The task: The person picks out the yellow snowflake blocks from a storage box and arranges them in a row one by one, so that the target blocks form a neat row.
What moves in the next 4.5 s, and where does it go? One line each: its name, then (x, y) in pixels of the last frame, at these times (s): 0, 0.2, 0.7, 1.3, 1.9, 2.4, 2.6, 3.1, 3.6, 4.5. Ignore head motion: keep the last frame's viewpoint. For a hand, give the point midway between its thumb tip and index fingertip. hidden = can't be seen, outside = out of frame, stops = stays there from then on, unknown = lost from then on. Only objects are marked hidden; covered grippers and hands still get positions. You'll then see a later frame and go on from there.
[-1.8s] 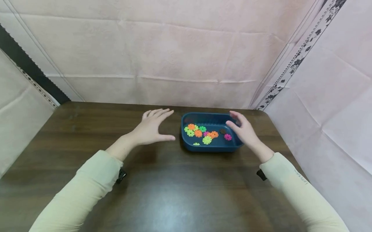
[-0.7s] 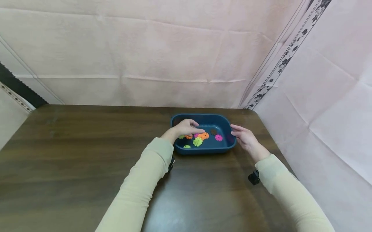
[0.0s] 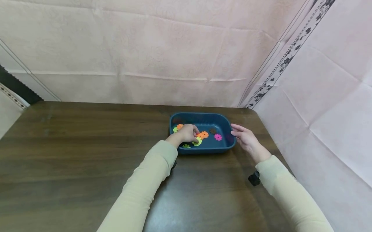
yellow snowflake block: (198, 140) (198, 141) (200, 140) (198, 137) (197, 124) (178, 108) (166, 107) (150, 124) (151, 135) (151, 140)
left hand: (198, 138) (197, 139) (199, 141) (196, 137) (195, 123) (175, 107) (163, 106) (148, 122) (148, 133) (160, 119)

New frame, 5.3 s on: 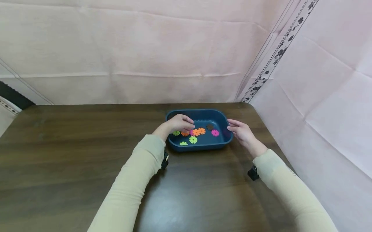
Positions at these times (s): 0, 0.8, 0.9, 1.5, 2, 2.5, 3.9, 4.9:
yellow snowflake block: (193, 140) (193, 140) (193, 140) (193, 140) (194, 139) (192, 136) (155, 115) (134, 139)
left hand: (193, 125) (194, 138) (193, 139) (194, 138) (193, 140) (192, 136) (153, 113) (134, 137)

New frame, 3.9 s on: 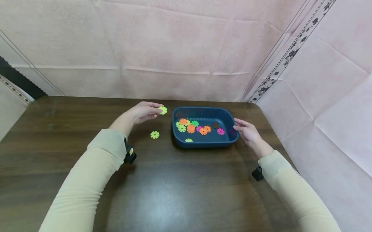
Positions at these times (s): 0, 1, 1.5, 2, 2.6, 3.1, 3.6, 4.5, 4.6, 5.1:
yellow snowflake block: (163, 110) (141, 133) stops
yellow snowflake block: (182, 128) (182, 128) (182, 128) (182, 128) (182, 128) hidden hidden (193, 125) (194, 123) (184, 114)
left hand: (161, 109) (141, 132) (142, 128) (177, 108) (189, 121) (188, 125) (188, 127) (193, 124) (194, 122) (182, 112)

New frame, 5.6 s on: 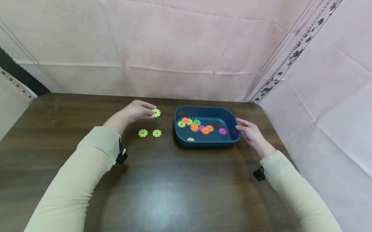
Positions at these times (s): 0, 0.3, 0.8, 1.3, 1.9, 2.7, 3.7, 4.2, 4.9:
yellow snowflake block: (156, 113) (142, 118) (130, 130) (128, 132) stops
yellow snowflake block: (181, 124) (181, 124) (181, 124) (181, 124) (181, 124) (181, 124) hidden hidden (192, 120)
left hand: (154, 111) (140, 115) (129, 127) (128, 130) (143, 112) (189, 113) (188, 123) (190, 122) (191, 118)

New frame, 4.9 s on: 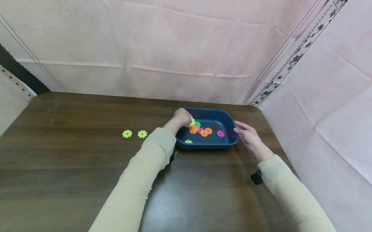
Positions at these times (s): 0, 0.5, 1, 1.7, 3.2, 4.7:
yellow snowflake block: (192, 122) (186, 113) (169, 110) (136, 118) (111, 134) (111, 134)
left hand: (190, 120) (185, 112) (167, 108) (134, 116) unknown

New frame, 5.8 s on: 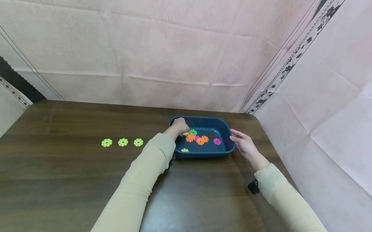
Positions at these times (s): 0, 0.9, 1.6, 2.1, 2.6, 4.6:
yellow snowflake block: (187, 133) hidden (190, 128) (176, 118) (142, 116) (88, 145)
left hand: (186, 128) (186, 132) (188, 125) (174, 114) (141, 113) unknown

